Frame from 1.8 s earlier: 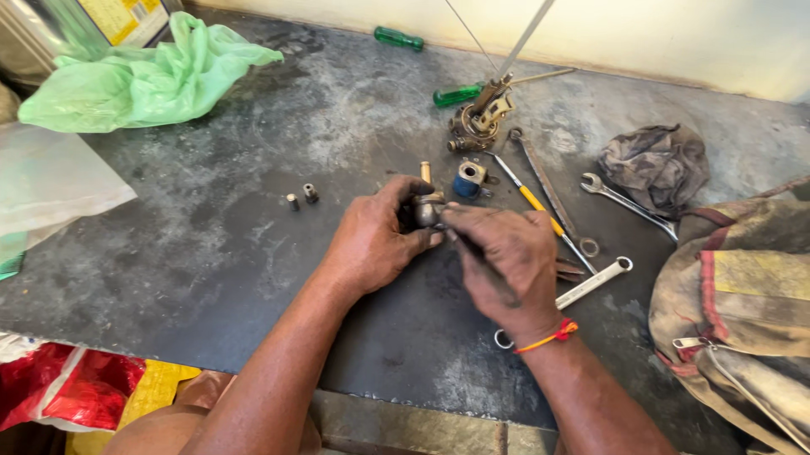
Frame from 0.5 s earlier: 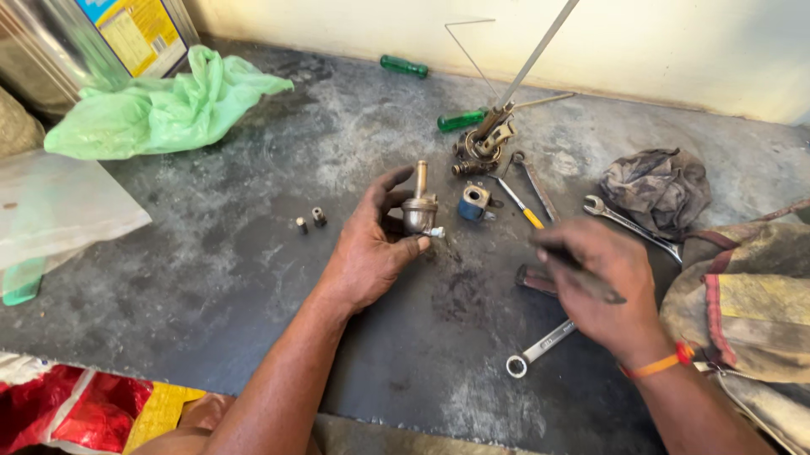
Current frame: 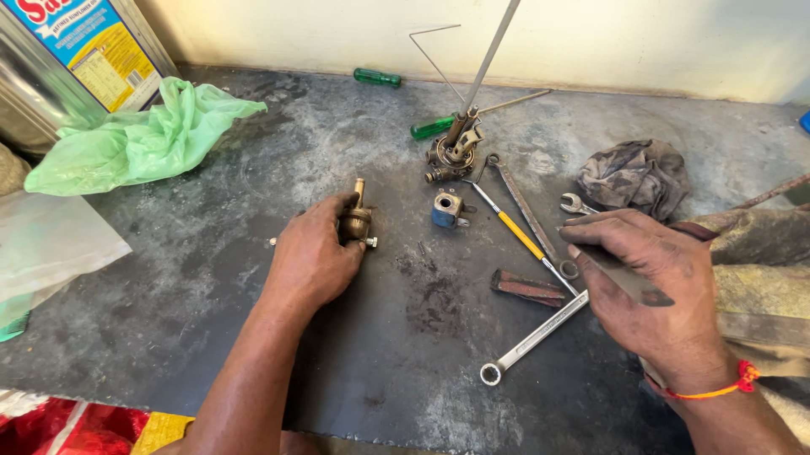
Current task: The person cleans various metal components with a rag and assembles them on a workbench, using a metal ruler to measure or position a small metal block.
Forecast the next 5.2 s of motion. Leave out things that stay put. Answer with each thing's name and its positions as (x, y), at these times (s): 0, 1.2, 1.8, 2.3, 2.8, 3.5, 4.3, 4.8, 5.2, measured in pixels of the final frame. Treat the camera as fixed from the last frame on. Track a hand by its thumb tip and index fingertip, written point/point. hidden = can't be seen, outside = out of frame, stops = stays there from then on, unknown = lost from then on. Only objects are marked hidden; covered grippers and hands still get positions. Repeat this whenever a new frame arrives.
flat ruler-like steel blade: (620, 273) (560, 291) (529, 293) (531, 298) (524, 300) stops
small hollow metal cylinder: (288, 230) (288, 230) (288, 230) (292, 229) (292, 231) (317, 217) (412, 211) stops
left hand: (352, 244)/(349, 201) (334, 214)/(326, 198) (290, 220)/(291, 208) (293, 223)/(296, 212) (297, 228)/(297, 219) (316, 213)/(315, 202) (408, 209)/(410, 202) (392, 214)/(411, 200) (390, 215)/(411, 204)
right hand: (580, 257)/(571, 227) (530, 283)/(523, 257) (496, 283)/(491, 262) (496, 288)/(492, 265) (492, 288)/(489, 268) (491, 281)/(485, 261) stops

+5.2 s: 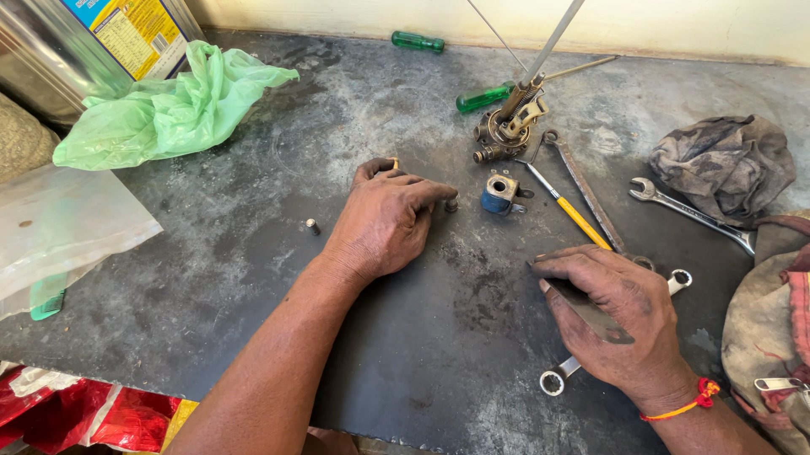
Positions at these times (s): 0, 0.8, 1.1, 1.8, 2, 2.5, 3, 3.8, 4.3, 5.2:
flat ruler-like steel blade: (586, 308) (581, 309) (550, 320) (600, 295) (602, 296) (629, 277) (592, 358) (567, 361) (565, 374) (551, 374)
blue solenoid coil: (496, 198) (496, 198) (496, 198) (501, 197) (502, 197) (491, 282) (482, 280) stops
metal bracket with holes: (501, 187) (501, 187) (501, 187) (511, 192) (513, 193) (498, 283) (489, 281) stops
left hand: (427, 206)/(451, 194) (378, 254)/(398, 240) (470, 376)/(466, 368) (510, 218)/(527, 168) (495, 207)/(502, 184) (495, 302)/(498, 232) (489, 309)/(488, 254) (490, 311)/(482, 260) (488, 310)/(482, 258) (484, 310)/(474, 260)
right hand: (548, 291)/(542, 267) (546, 293)/(546, 272) (539, 304)/(542, 274) (557, 276)/(562, 259) (561, 277)/(564, 260) (562, 274)/(563, 259) (526, 321)/(524, 304) (513, 318)/(506, 303) (514, 332)/(506, 315) (508, 329)/(491, 307)

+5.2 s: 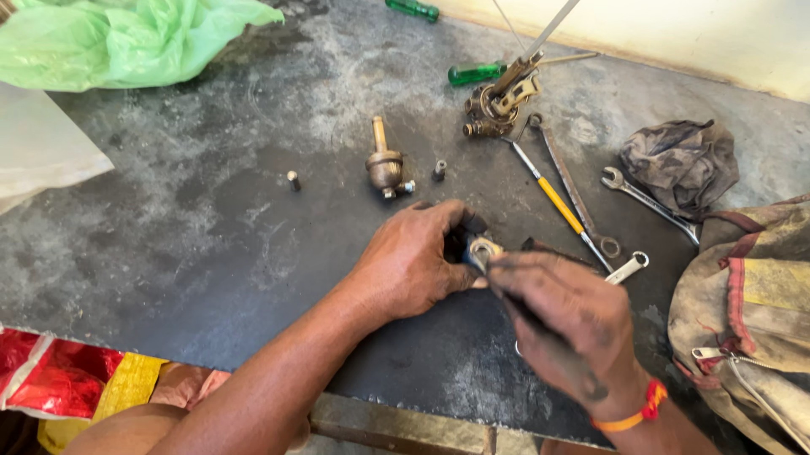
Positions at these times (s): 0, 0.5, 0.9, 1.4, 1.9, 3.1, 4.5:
flat ruler-like steel blade: (548, 334) (548, 321) (616, 258) (601, 230) (599, 228) (598, 221) (599, 205)
blue solenoid coil: (473, 253) (472, 249) (473, 252) (473, 248) (474, 250) (471, 248) (421, 199)
metal bracket with holes: (483, 253) (482, 249) (485, 252) (485, 247) (487, 250) (484, 248) (555, 230)
left hand: (473, 277)/(465, 229) (479, 279)/(467, 225) (483, 285)/(486, 225) (482, 280)/(483, 228) (484, 279)/(483, 231) (485, 286)/(471, 233) (434, 230)/(420, 180)
right hand: (506, 293)/(497, 269) (509, 278)/(503, 261) (554, 261)/(553, 247) (533, 235)/(529, 240) (530, 234)/(528, 239) (531, 231)/(532, 234) (561, 244)/(570, 206)

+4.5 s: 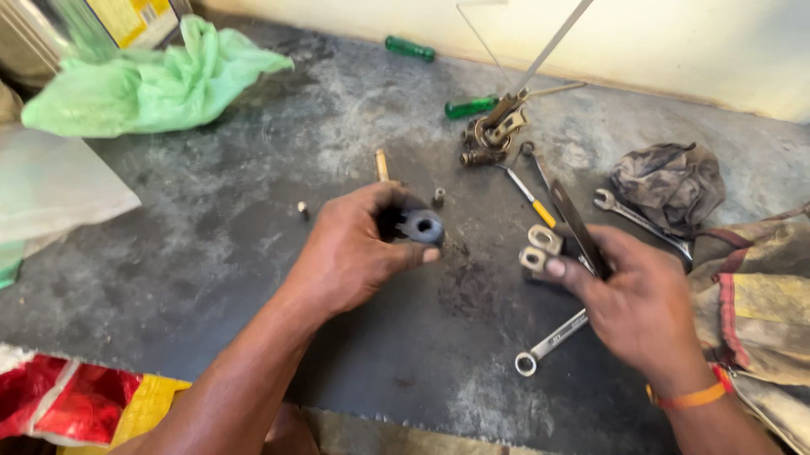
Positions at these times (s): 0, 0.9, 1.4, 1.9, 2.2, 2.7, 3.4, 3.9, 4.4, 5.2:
flat ruler-like steel blade: (578, 227) (593, 237) (601, 243) stops
blue solenoid coil: (423, 227) (448, 247) (442, 249) (392, 290) (350, 293) (334, 309) (318, 297) (302, 287) (290, 287) (301, 313)
metal bracket with holes: (540, 250) (513, 240) (513, 240) (513, 240) (513, 240) (513, 240) (513, 240) (530, 230) (532, 244) (532, 244)
dirty grey rag: (668, 186) (668, 186) (660, 173) (759, 113) outside (475, 440) (516, 331) (478, 249) (429, 266) (362, 399)
reddish-brown flat strip: (552, 276) (552, 276) (552, 276) (552, 276) (552, 276) (552, 276) (552, 276) (553, 282) (553, 298) (553, 298)
left hand: (435, 255)/(421, 211) (449, 274)/(435, 238) (450, 272)/(435, 236) (415, 301)/(401, 263) (390, 290)/(372, 248) (385, 297)/(364, 255) (376, 288)/(350, 244) (367, 275)/(338, 234) (364, 269)/(334, 223) (354, 266)/(322, 221)
right hand: (553, 264)/(559, 229) (588, 238)/(617, 229) (642, 190)/(665, 158) outside outside (492, 424)/(528, 411) (482, 362)/(520, 311) (456, 277)/(477, 228) (469, 293)/(436, 245) (383, 406)/(359, 411)

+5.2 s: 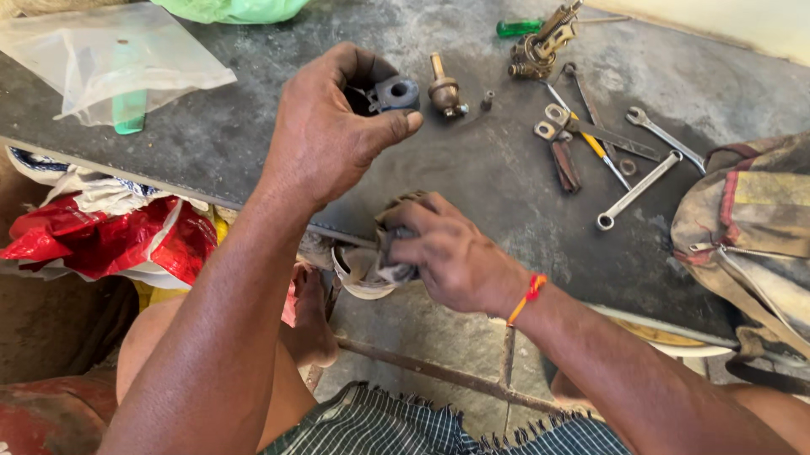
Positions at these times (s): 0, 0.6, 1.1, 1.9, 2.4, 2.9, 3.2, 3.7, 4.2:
blue solenoid coil: (397, 94) (409, 125) (415, 134) (499, 219) (499, 210) (499, 210) (499, 210) (497, 211) (502, 204)
dirty grey rag: (402, 238) (474, 303) (470, 342) (539, 311) (461, 261) (192, 196) (315, 248) (517, 334) (658, 100)
left hand: (409, 122)/(385, 84) (427, 138)/(403, 99) (439, 161)/(419, 119) (489, 232)/(484, 181) (385, 123)/(370, 89) (331, 69)/(309, 31) (293, 36)/(266, 5) (494, 244)/(503, 174) (496, 240)/(502, 204)
right hand: (413, 260)/(394, 261) (492, 323)/(473, 301) (469, 339)/(461, 326) (580, 258)/(577, 256) (428, 294)/(457, 233) (218, 245)/(210, 220) (289, 294)/(259, 245) (525, 364)/(502, 336) (663, 34)/(672, 18)

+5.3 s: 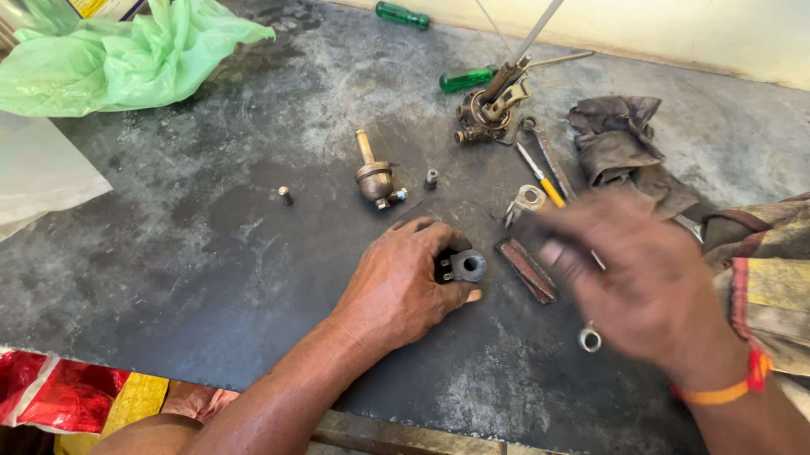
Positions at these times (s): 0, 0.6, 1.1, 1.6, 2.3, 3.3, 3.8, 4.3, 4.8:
flat ruler-like steel blade: (538, 231) (469, 265) (463, 263) (451, 263) (460, 272) (450, 259) (445, 258) (445, 257) (456, 261)
right hand: (552, 243)/(551, 204) (521, 313)/(495, 266) (512, 308)/(492, 266) (498, 305)/(484, 266) (497, 301)/(479, 260) (494, 292)/(478, 252) (495, 297)/(480, 260) (493, 301)/(473, 259) (493, 299)/(473, 256)

